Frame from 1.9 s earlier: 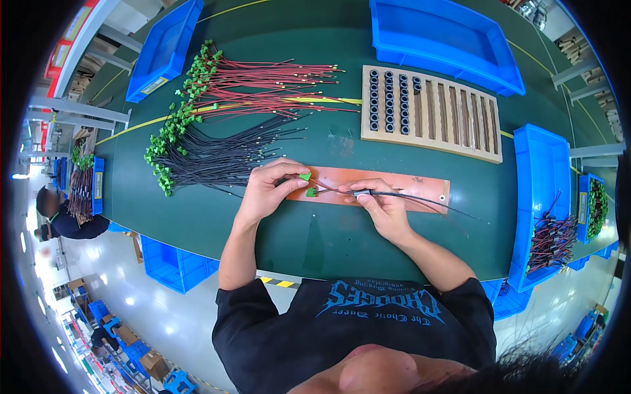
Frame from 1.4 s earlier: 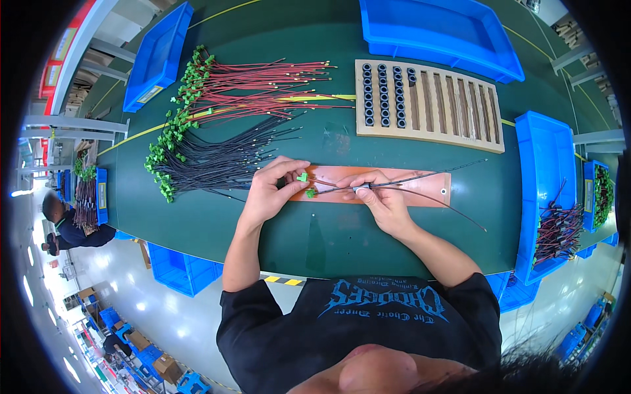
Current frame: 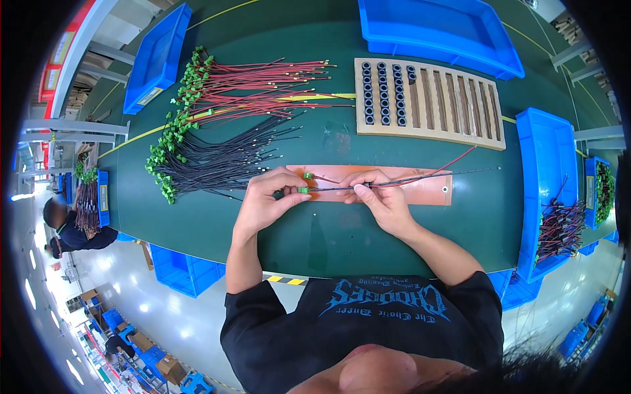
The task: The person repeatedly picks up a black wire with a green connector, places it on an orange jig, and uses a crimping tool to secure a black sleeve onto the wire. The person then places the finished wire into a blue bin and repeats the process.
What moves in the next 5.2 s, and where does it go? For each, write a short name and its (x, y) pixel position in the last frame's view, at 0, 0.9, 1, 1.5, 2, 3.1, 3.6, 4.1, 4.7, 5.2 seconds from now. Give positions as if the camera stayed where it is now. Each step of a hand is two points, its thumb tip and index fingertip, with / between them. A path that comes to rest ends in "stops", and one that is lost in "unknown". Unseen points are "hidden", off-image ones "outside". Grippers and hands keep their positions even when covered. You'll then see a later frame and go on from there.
red and black wire pair with green connectors and black sleeve: (363, 185) (362, 184) (361, 185) (359, 184) (355, 180) (393, 165) (392, 165) (397, 171) (389, 170) (393, 176)
left hand: (306, 198)/(303, 187) (307, 188)/(306, 179) (309, 187)/(307, 174) (354, 222)/(369, 208) (285, 163)/(286, 156) (363, 159)/(365, 153) (373, 166)/(375, 162) (378, 182)/(380, 179) (382, 180)/(378, 180) (384, 192)/(380, 190)
right hand: (359, 187)/(351, 184) (357, 187)/(349, 183) (356, 189)/(348, 183) (347, 192)/(345, 182) (343, 185)/(340, 178) (396, 167)/(396, 160) (399, 166)/(401, 157) (401, 173)/(409, 163) (399, 170)/(400, 158) (402, 169)/(407, 164)

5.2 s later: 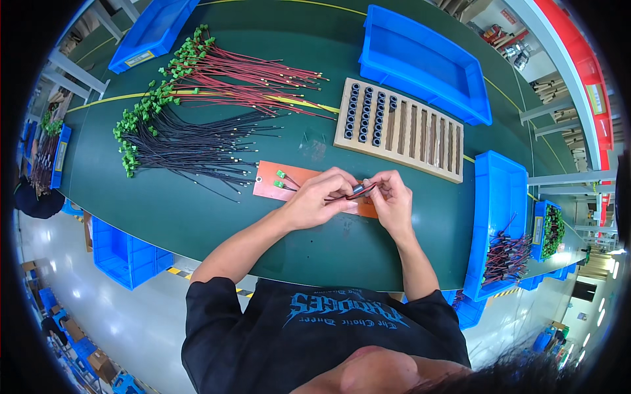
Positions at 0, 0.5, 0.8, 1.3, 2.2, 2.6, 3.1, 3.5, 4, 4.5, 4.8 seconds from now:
red and black wire pair with green connectors and black sleeve: (358, 190) (354, 193) (352, 195) (356, 191) (350, 191) (340, 187) (344, 196) (351, 200) (350, 203) (349, 199) (350, 193)
left hand: (348, 203)/(346, 201) (347, 204)/(343, 202) (348, 206)/(353, 187) (347, 199)/(345, 194) (343, 193)/(340, 185) (334, 195)/(332, 184) (337, 204)/(340, 192) (338, 208)/(344, 200) (335, 211)/(342, 206) (334, 200)/(340, 194) (338, 188)/(346, 186)
right hand: (367, 185)/(372, 182) (365, 189)/(371, 184) (366, 192)/(371, 184) (366, 192)/(363, 183) (364, 188)/(360, 186) (382, 178)/(380, 168) (368, 195)/(370, 192) (370, 200)/(371, 198) (367, 197)/(366, 197) (368, 197)/(369, 197) (368, 197)/(372, 199)

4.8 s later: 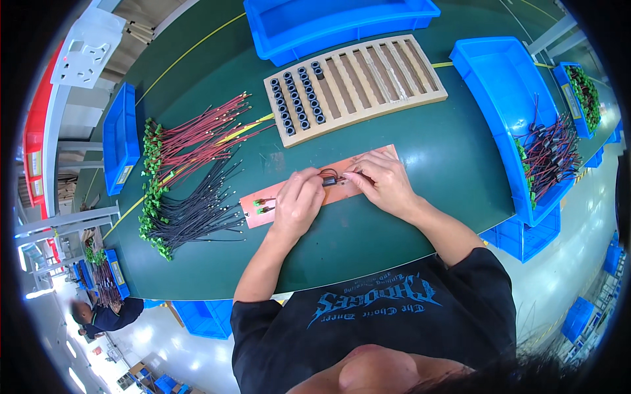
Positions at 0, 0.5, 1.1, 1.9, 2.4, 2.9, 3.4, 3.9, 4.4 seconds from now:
left hand: (317, 182)/(320, 178) (323, 192)/(324, 187) (319, 190)/(325, 181) (324, 194)/(323, 192) (327, 196)/(325, 192) (332, 197)/(324, 193) (331, 195)/(322, 186) (334, 193)/(322, 180) (331, 193)/(319, 175)
right hand: (349, 175)/(357, 173) (348, 174)/(356, 172) (349, 174)/(353, 172) (354, 167)/(342, 161) (352, 164)/(342, 150) (356, 177)/(357, 174) (366, 170)/(367, 169) (370, 168)/(374, 169) (361, 173)/(368, 171)

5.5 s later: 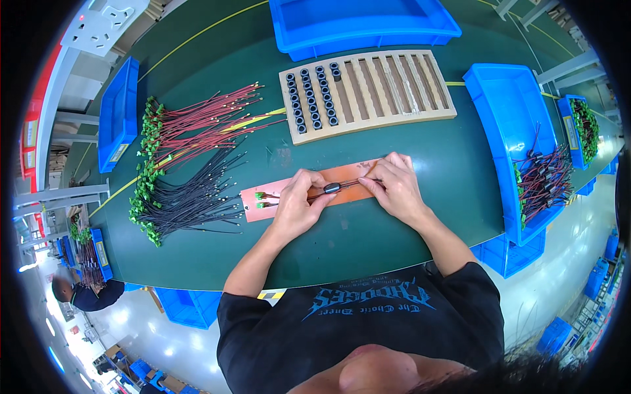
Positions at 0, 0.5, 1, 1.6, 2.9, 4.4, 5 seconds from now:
left hand: (331, 195)/(321, 184) (329, 196)/(319, 184) (329, 195)/(318, 184) (332, 196)/(322, 186) (338, 192)/(336, 179) (336, 197)/(337, 182) (336, 194)/(338, 184)
right hand: (364, 182)/(372, 181) (361, 184)/(369, 181) (362, 183)/(369, 181) (366, 182)/(373, 181) (373, 175)/(384, 177) (372, 171)/(380, 170) (375, 164)/(381, 169)

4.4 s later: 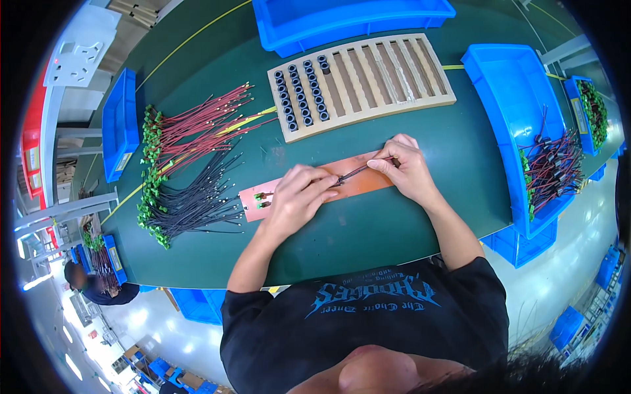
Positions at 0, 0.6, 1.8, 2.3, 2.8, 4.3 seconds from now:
red and black wire pair with green connectors and black sleeve: (336, 181) (340, 181) (321, 202) (326, 205) (328, 206) (319, 197)
left hand: (333, 193)/(332, 178) (333, 190)/(334, 180) (324, 206)/(337, 197) (330, 209)/(341, 204) (339, 210)/(351, 206) (320, 199)/(337, 205)
right hand: (369, 165)/(377, 163) (371, 157)/(379, 162) (305, 145)/(317, 150) (313, 150)/(315, 151) (317, 147)/(308, 160) (317, 162)/(313, 175)

